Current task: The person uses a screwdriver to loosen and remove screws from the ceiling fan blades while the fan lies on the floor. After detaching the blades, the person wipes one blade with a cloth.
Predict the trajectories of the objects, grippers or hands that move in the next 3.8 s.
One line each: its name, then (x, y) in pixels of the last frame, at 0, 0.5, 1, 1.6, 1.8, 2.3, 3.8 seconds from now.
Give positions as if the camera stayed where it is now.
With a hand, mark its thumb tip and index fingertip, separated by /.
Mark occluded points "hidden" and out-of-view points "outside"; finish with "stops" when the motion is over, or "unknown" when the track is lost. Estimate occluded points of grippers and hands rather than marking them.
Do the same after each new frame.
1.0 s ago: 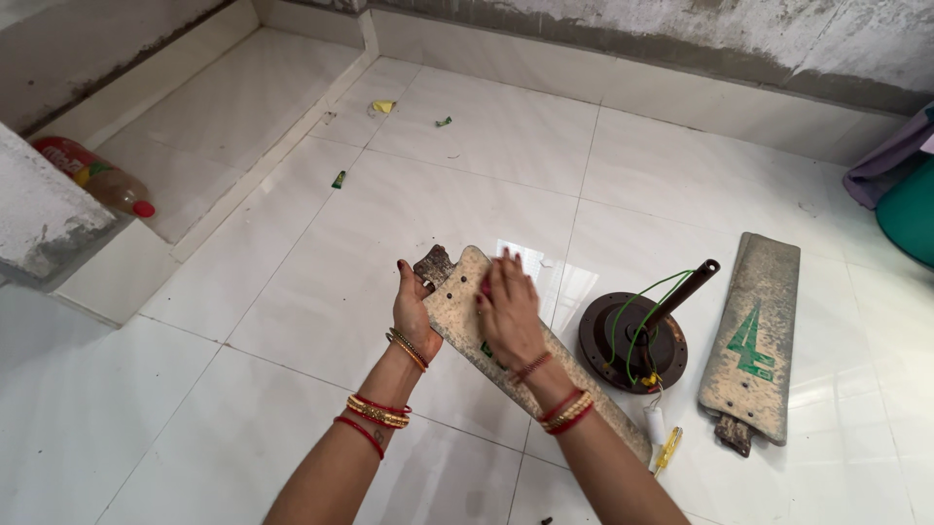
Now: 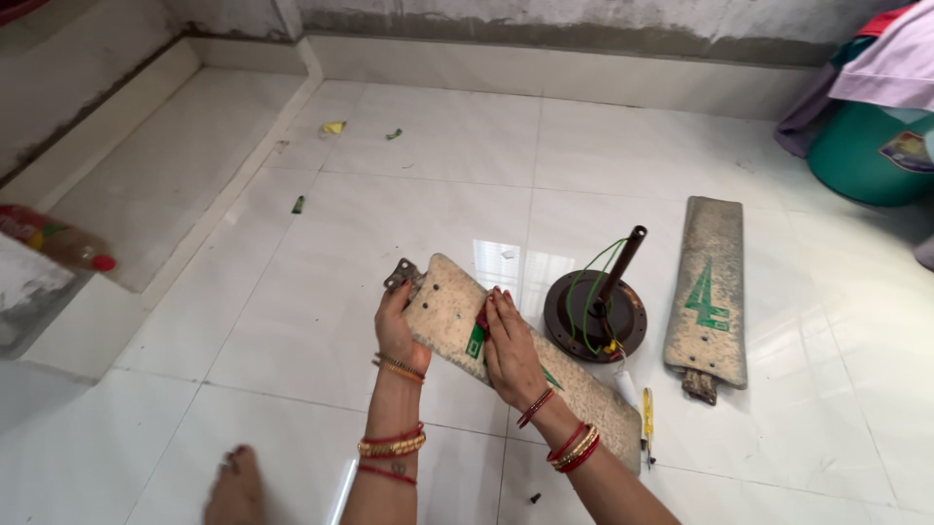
dusty fan blade with green logo: (522, 362) (531, 366) (556, 377) (555, 372) (556, 365) (553, 354) (570, 363)
left hand: (406, 285)/(411, 272) (409, 316)/(432, 296) (442, 329)/(482, 317) (424, 320)/(479, 309) (434, 318)/(481, 306) (458, 311)/(490, 298) (478, 339)/(513, 324)
right hand: (490, 338)/(487, 294) (495, 346)/(485, 308) (493, 334)/(486, 307) (463, 331)/(474, 293) (474, 351)/(489, 308) (496, 348)/(511, 313) (560, 367)/(582, 336)

